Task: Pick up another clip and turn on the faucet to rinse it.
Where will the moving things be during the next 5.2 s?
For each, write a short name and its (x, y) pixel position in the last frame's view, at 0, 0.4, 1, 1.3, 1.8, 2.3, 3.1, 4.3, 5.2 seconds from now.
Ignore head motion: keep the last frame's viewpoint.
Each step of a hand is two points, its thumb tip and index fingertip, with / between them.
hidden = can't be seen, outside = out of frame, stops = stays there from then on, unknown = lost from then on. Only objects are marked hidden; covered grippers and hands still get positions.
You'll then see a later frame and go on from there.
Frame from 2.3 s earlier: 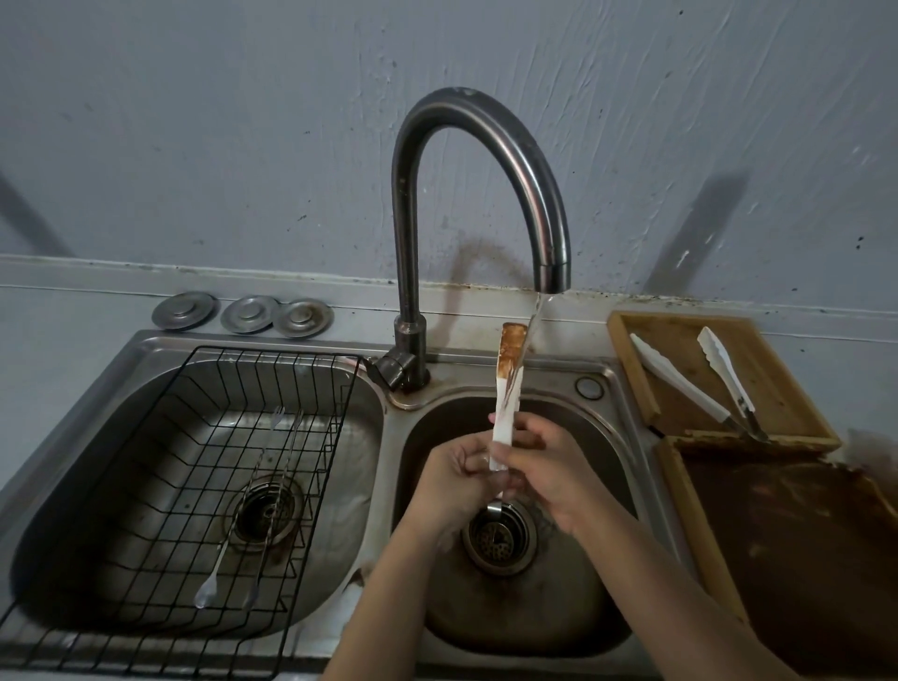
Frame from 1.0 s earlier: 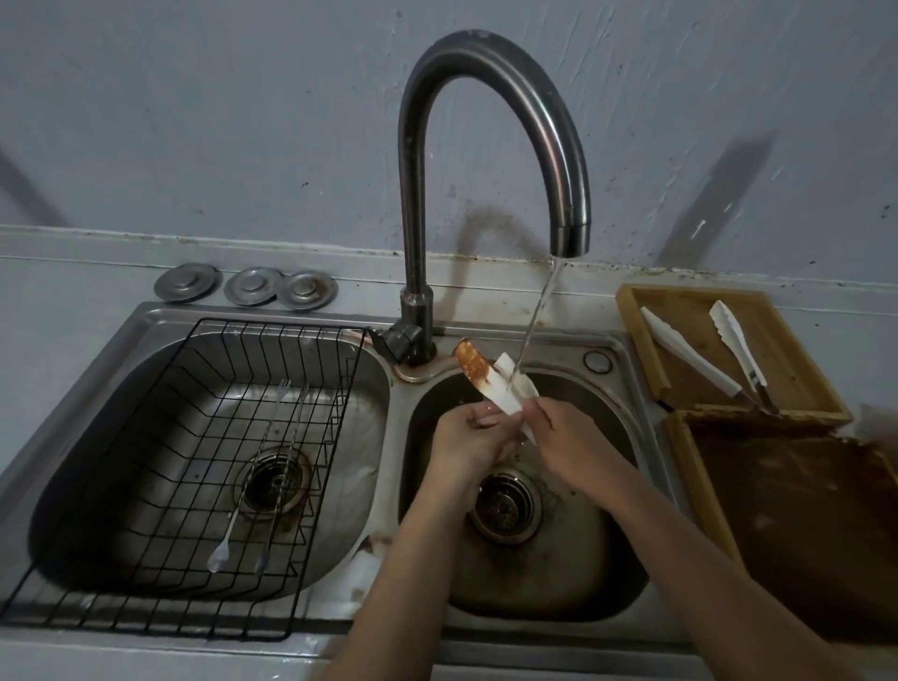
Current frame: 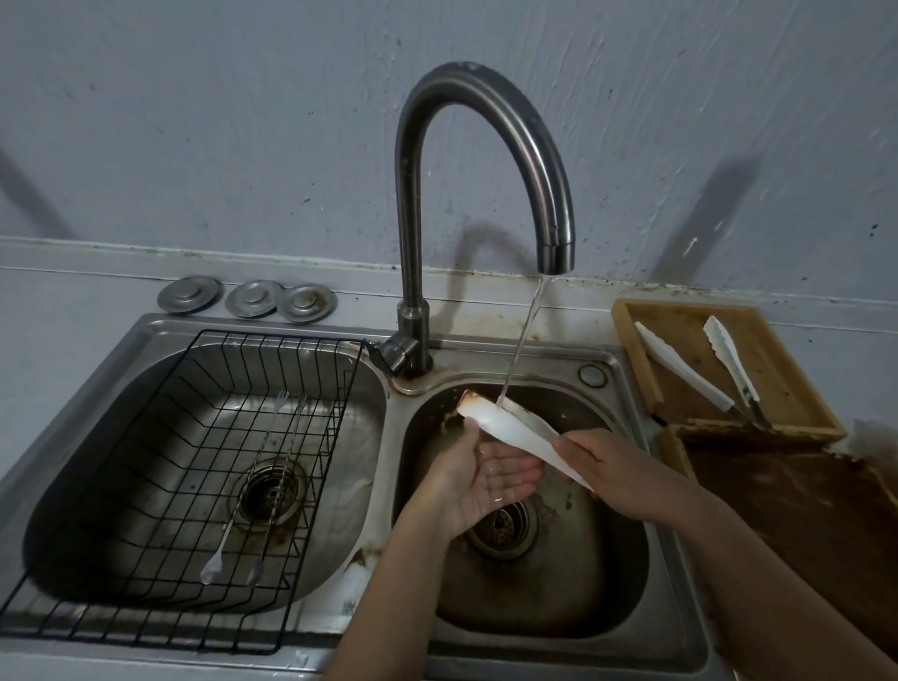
left hand: (479, 416)/(534, 452) (511, 441)/(530, 448) (476, 417)/(514, 450) (468, 412)/(510, 459) (483, 406)/(496, 423) (472, 390)/(489, 408) (482, 401)/(501, 394) (500, 429)/(505, 433) (489, 410)/(497, 402)
right hand: (547, 436)/(561, 474) (556, 440)/(570, 478) (568, 459)/(567, 477) (569, 467)/(573, 497) (574, 448)/(595, 490) (549, 454)/(554, 414) (599, 424)/(609, 430) (595, 434)/(604, 433) (589, 480)/(604, 479)

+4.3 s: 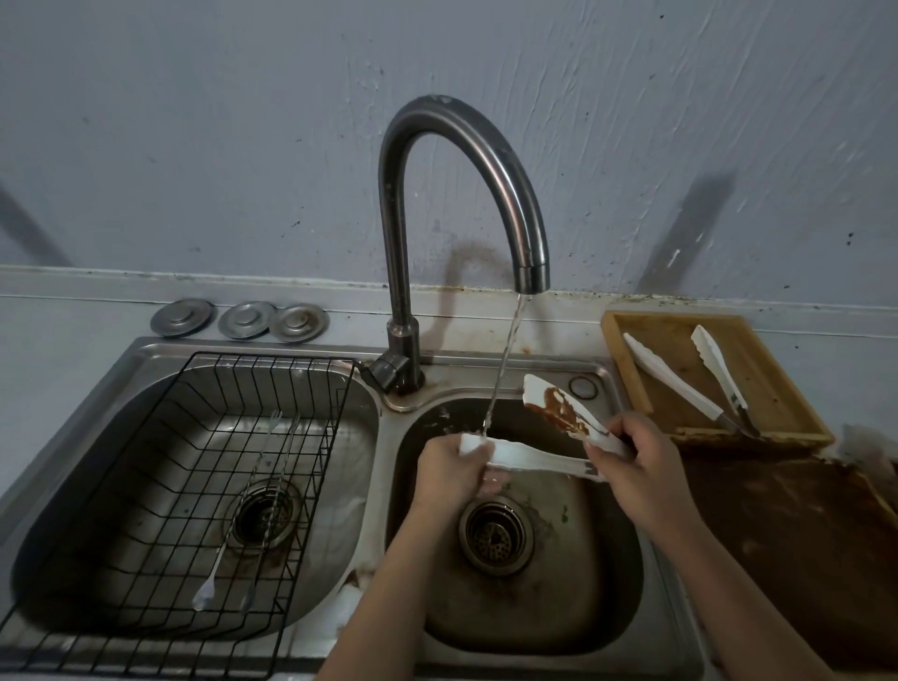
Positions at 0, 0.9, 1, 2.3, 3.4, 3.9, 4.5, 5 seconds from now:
left hand: (490, 444)/(496, 447) (479, 426)/(486, 417) (481, 426)/(481, 418) (494, 443)/(510, 449) (510, 441)/(550, 476) (503, 453)/(505, 449) (485, 420)/(502, 446) (452, 399)/(475, 396)
right hand: (583, 446)/(592, 445) (579, 493)/(592, 492) (579, 491)/(592, 491) (486, 425)/(496, 449) (544, 464)/(561, 478) (561, 461)/(558, 496) (550, 484)/(548, 517) (550, 464)/(549, 446)

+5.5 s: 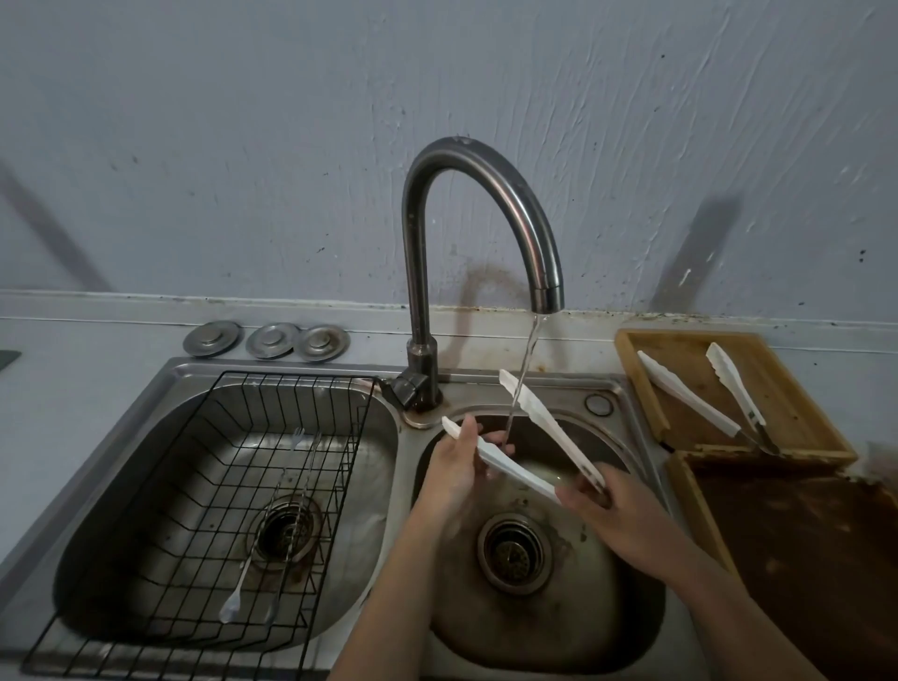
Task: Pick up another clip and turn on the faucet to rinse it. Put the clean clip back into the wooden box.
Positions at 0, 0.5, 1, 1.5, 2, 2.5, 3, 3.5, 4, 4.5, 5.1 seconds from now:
left hand: (469, 413)/(494, 428) (476, 393)/(478, 380) (531, 397)/(499, 372) (470, 363)/(477, 371) (483, 447)/(507, 442) (493, 455)/(516, 460) (452, 407)/(476, 417) (399, 390)/(395, 388) (399, 386)/(390, 372) (410, 393)/(386, 368) (420, 414)/(373, 378)
right hand: (550, 486)/(567, 499) (543, 494)/(550, 514) (557, 478)/(565, 507) (539, 481)/(556, 507) (513, 380)/(522, 375) (501, 366)/(497, 361) (491, 441)/(523, 444) (519, 404)/(495, 454) (557, 404)/(537, 447) (526, 542)/(543, 537) (547, 544)/(570, 547)

